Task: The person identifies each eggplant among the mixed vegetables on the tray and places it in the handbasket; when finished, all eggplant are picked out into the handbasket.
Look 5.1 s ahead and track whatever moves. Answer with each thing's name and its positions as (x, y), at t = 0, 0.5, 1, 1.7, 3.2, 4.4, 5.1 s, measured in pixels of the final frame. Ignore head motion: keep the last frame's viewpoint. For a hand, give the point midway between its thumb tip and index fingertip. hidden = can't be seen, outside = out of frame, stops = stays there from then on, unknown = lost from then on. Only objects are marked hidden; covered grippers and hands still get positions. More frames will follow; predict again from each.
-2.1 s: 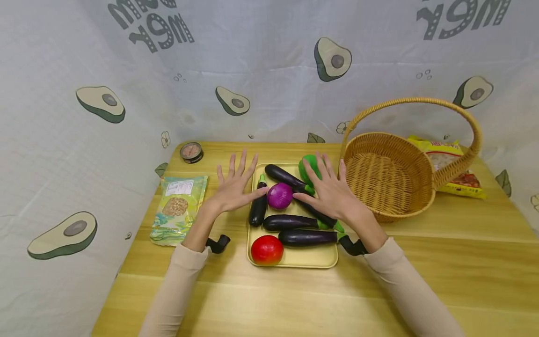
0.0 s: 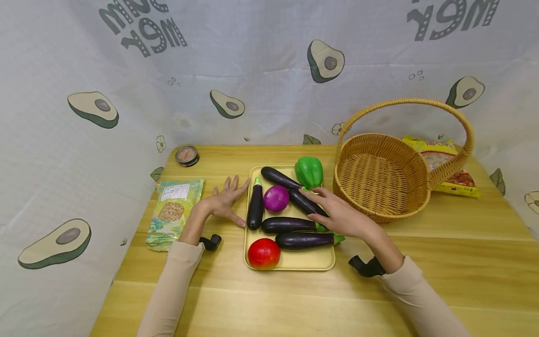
dark purple eggplant: (310, 207) (310, 207) (311, 206) (316, 201) (380, 163) (381, 157) (381, 158)
right hand: (315, 205) (316, 206) (317, 207) (323, 202) (390, 161) (395, 154) (390, 156)

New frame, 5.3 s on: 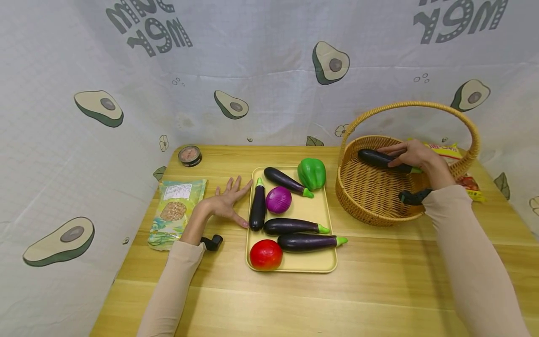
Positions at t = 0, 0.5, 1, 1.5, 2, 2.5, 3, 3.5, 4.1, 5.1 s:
dark purple eggplant: (286, 180) (286, 180) (286, 180) (286, 180) (286, 180) (285, 180) (287, 177) (310, 173) (352, 177) (387, 169)
right hand: (394, 157) (377, 164) (330, 173) (288, 171) (285, 174) (284, 176) (288, 173) (309, 170) (351, 174) (385, 165)

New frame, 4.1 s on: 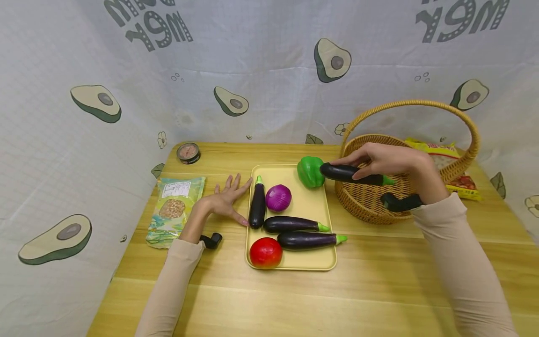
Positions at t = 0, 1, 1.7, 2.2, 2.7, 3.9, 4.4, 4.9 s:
dark purple eggplant: (353, 175) (387, 167) (386, 167) (385, 169) (381, 171) stops
right hand: (352, 173) (385, 163) (385, 165) (384, 166) (384, 166) (373, 174) (338, 209) (321, 238)

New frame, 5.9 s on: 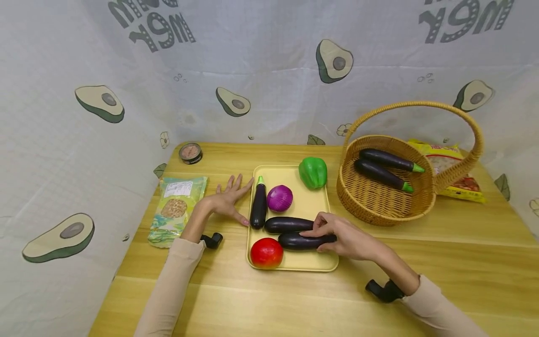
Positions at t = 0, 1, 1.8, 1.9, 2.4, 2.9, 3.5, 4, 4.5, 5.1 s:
dark purple eggplant: (308, 241) (331, 225) (369, 180) (373, 178) (384, 175) (382, 174) (378, 178) stops
right hand: (320, 245) (344, 230) (387, 184) (391, 182) (400, 174) (392, 170) (388, 174) stops

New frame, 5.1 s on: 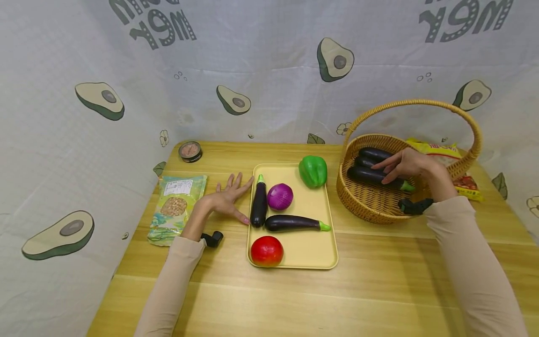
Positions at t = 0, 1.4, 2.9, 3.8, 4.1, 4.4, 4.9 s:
dark purple eggplant: (293, 222) (293, 222) (293, 222) (301, 219) (314, 213) (328, 201) (363, 181)
right hand: (390, 175) (351, 187) (305, 225) (315, 221) (328, 214) (343, 202) (379, 180)

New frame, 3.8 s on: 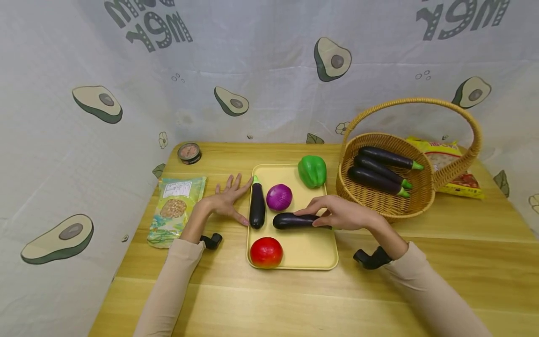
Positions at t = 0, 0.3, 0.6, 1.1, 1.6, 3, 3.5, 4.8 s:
dark purple eggplant: (301, 220) (313, 213) (327, 202) (362, 181) (384, 165) (397, 158) (397, 158) (383, 165)
right hand: (314, 222) (327, 214) (342, 203) (377, 179) (403, 162) (410, 154) (407, 152) (393, 162)

